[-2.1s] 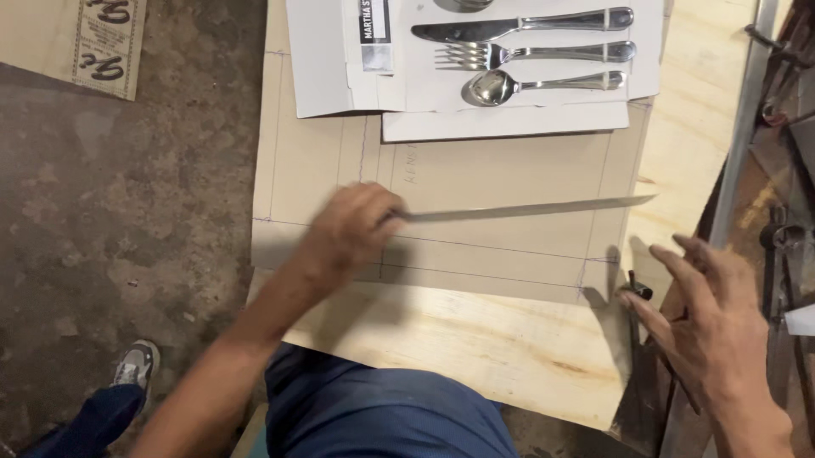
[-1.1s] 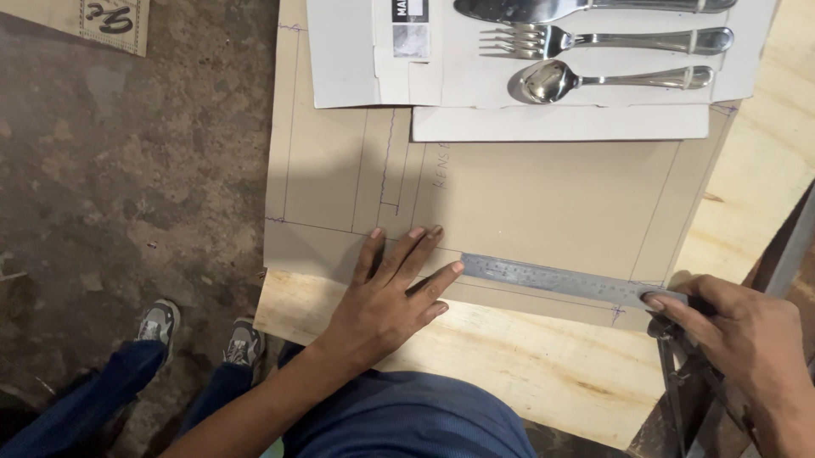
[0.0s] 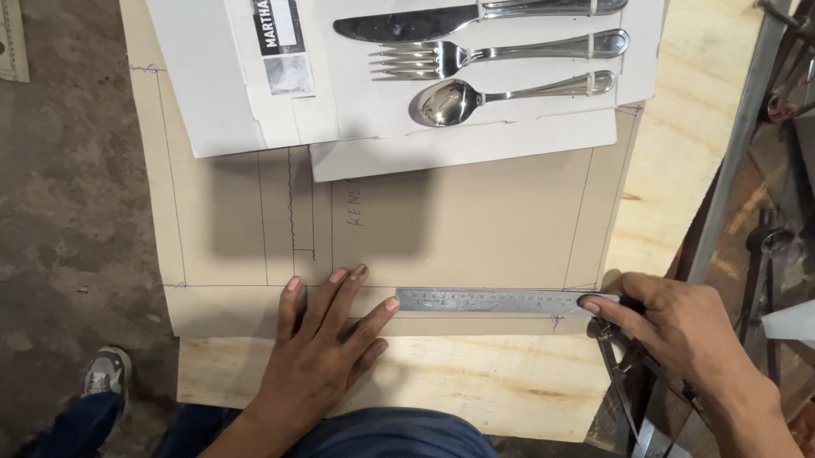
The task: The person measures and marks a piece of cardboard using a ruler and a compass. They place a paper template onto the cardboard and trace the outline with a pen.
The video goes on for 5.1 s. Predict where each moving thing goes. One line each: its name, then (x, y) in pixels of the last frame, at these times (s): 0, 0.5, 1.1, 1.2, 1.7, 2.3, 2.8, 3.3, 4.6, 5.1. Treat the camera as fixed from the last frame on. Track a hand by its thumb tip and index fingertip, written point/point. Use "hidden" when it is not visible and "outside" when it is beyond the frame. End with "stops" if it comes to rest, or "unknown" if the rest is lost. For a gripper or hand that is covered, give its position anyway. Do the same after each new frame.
steel ruler: (507, 302) (538, 271) hidden hidden hidden hidden hidden (585, 393) (751, 286) outside
large metal divider compass: (629, 375) (629, 375) (629, 375) (629, 375) (629, 375) (629, 375) (629, 375) (629, 375) (629, 375) (647, 376)
small metal spring compass: hidden hidden (258, 178) (258, 178) (258, 178) (262, 263) (219, 234) outside hidden hidden
white Martha Stewart cutlery box: (414, 64) (414, 64) (414, 64) (414, 64) (414, 64) (414, 64) (414, 64) (414, 64) outside outside
brown cardboard sheet with drawn lines: (395, 204) (395, 204) (395, 204) (395, 204) (395, 204) (395, 204) (395, 204) (395, 204) (395, 204) (332, 75)
left hand: (384, 345)/(391, 301) (385, 363)/(384, 307) (188, 379)/(176, 360) (171, 317)/(169, 303) (288, 208)/(288, 198) (267, 261)/(265, 256) (262, 235)/(268, 211) outside/(559, 425) unknown
right hand: (586, 304)/(615, 307) (628, 292)/(643, 283) (551, 246)/(559, 235) (537, 239)/(542, 231) (436, 192)/(446, 187) (492, 210)/(504, 205) (598, 228)/(610, 223) (567, 445)/(635, 383) (705, 361)/(763, 336) (621, 394)/(648, 349)

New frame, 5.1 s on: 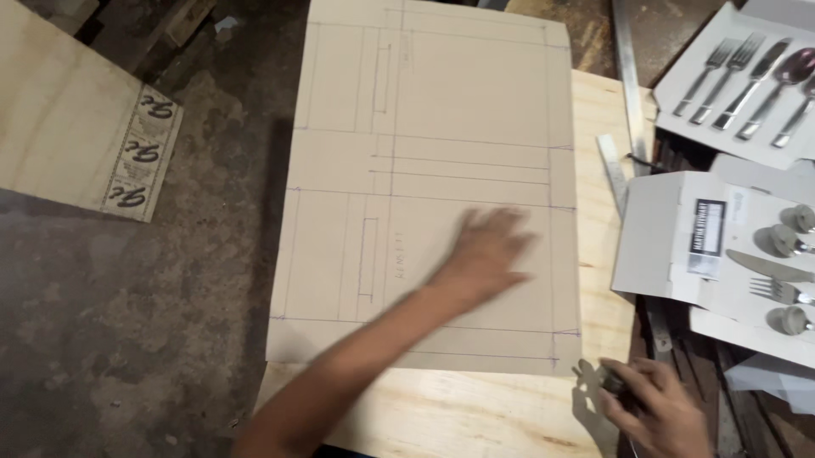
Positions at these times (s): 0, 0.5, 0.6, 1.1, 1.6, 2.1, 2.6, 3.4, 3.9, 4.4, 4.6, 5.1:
large metal divider compass: (618, 385) (343, 141) (254, 101) (308, 125) (310, 130) (405, 157) (403, 165) (351, 287) (323, 276) (308, 227) (279, 173) (265, 101)
brown cardboard sheet with drawn lines: (430, 181) (414, 210) stops
left hand: (531, 281)/(533, 240) (394, 269)/(404, 259) (382, 247)/(385, 241) (403, 257)/(402, 253) (403, 261)/(403, 257) (403, 265)/(400, 261) (411, 255)/(406, 257) (370, 365)/(371, 358) (372, 362)/(375, 354) (371, 329)/(370, 319) (384, 262)/(382, 255) (387, 242)/(386, 237)
right hand: (603, 401)/(614, 364) (548, 214)/(575, 174) (499, 174)/(519, 141) (464, 150)/(484, 124) (463, 154)/(481, 131) (465, 170)/(476, 142) (482, 184)/(499, 162) (416, 281)/(436, 249) (421, 278)/(440, 252) (437, 233)/(451, 210) (434, 161)/(452, 135) (440, 131)/(448, 106)

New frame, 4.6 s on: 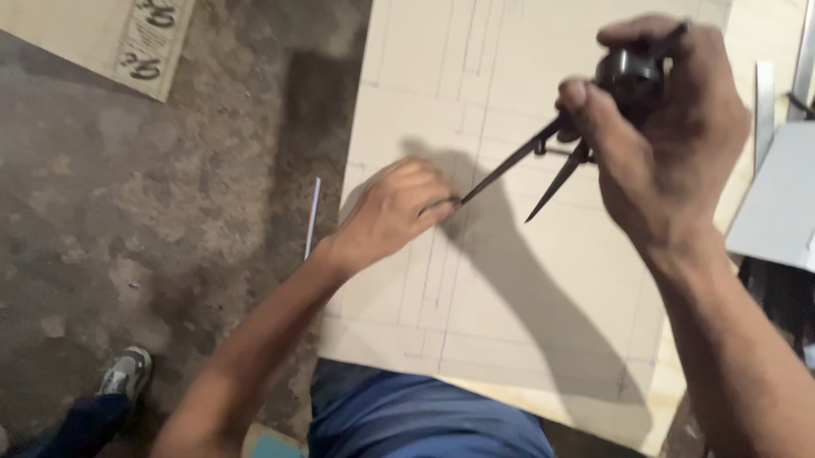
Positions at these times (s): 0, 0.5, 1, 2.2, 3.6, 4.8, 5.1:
large metal divider compass: (568, 137) (554, 88) (548, 95) (614, 138) (700, 162) (661, 88) (558, 18)
left hand: (451, 208)/(448, 198) (455, 183)/(452, 176) (451, 186)/(448, 180) (458, 197)/(452, 190) (543, 216)/(542, 207) (425, 126)/(428, 117) (445, 135)/(444, 126)
right hand: (577, 87)/(615, 47) (574, 39)/outside (559, 40)/outside (629, 98)/(688, 50) (722, 119)/(777, 93) (699, 34)/(741, 9) outside

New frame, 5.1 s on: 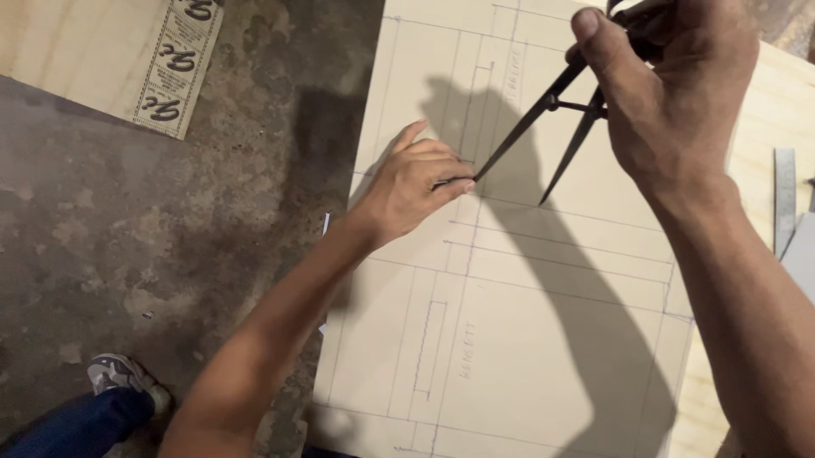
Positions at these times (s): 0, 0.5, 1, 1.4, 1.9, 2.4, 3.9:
large metal divider compass: (583, 95) (579, 95) (583, 107) (581, 112) (588, 127) (643, 140) (692, 158)
left hand: (469, 188)/(469, 179) (469, 190)/(471, 182) (472, 193)/(470, 186) (465, 191)/(463, 189) (464, 195)/(459, 192) (515, 205)/(510, 200) (540, 217)/(536, 212)
right hand: (601, 43)/(616, 8) (598, 28)/(612, 4) (612, 51)/(626, 37) (603, 52)/(616, 59) (622, 87)/(640, 80) (658, 95)/(683, 72) (720, 114)/(744, 111)

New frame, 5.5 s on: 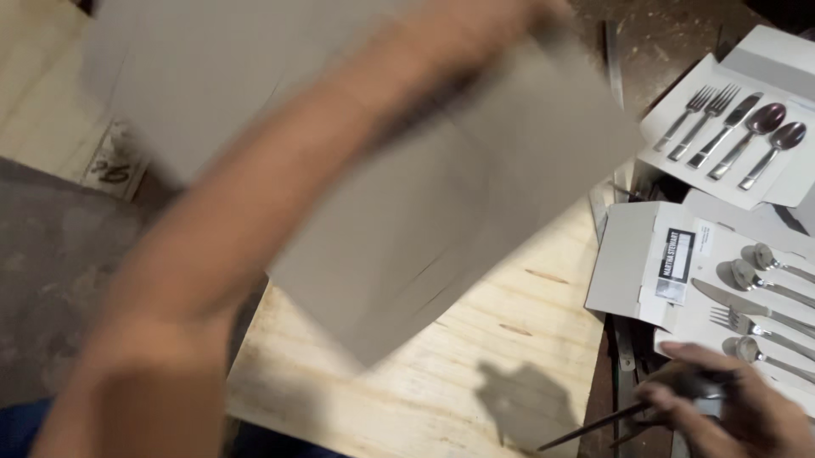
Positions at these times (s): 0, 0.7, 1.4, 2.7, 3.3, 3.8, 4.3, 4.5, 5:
large metal divider compass: (643, 410) (543, 282) (425, 175) (429, 181) (451, 208) (556, 223) (569, 227) (573, 227) (565, 228)
brown cardboard sheet with drawn lines: (369, 127) (475, 155) (480, 164) stops
left hand: (581, 69)/(589, 64) (431, 250)/(428, 199) (376, 238)/(377, 232) (378, 251)/(376, 244) (376, 250)/(379, 239) (461, 271)/(461, 263) (469, 277)/(467, 272) stops
right hand: (666, 385)/(678, 352) (560, 249)/(587, 215) (423, 124)/(444, 101) (433, 132)/(454, 119) (482, 172)/(503, 149) (554, 178)/(579, 153) (566, 179)/(587, 159) (571, 181)/(592, 164) (570, 182)/(597, 162)

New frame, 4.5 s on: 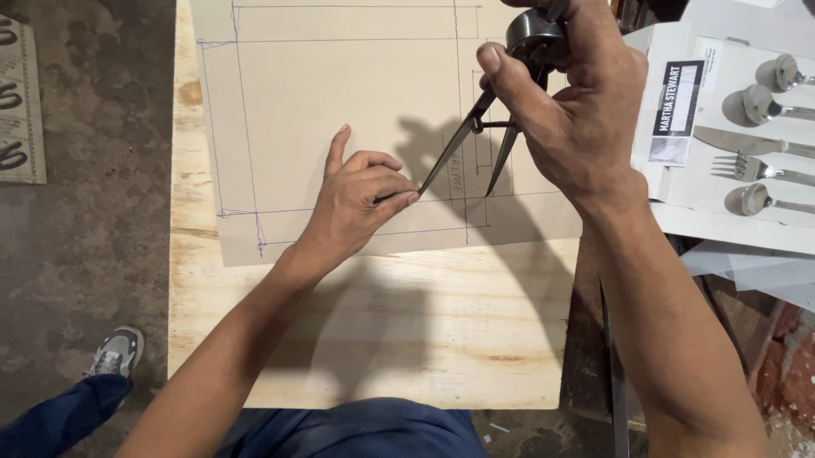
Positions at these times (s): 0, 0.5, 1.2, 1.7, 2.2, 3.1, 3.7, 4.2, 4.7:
steel ruler: (592, 46) (592, 46) (592, 46) (592, 46) (592, 46) (592, 46) (493, 158) (285, 236) (263, 232)
large metal divider compass: (499, 114) (495, 117) (483, 136) (568, 259) (562, 254) stops
small metal spring compass: hidden hidden hidden hidden hidden (435, 295) (406, 295) (374, 193) (344, 146)
left hand: (416, 200)/(414, 193) (413, 198)/(411, 193) (408, 201)/(406, 194) (391, 205)/(386, 146) (365, 217)/(356, 174) (439, 299)/(447, 308) (406, 305)/(423, 306) (365, 220)/(374, 219) (346, 167)/(355, 171)
right hand: (492, 49)/(516, 17) (496, 52)/(525, 13) (499, 79)/(525, 45) (531, 200)/(547, 169) (641, 278)/(650, 265) (609, 217)/(636, 200) (578, 260)/(593, 250) (401, 219)/(393, 178) (362, 207)/(345, 168)

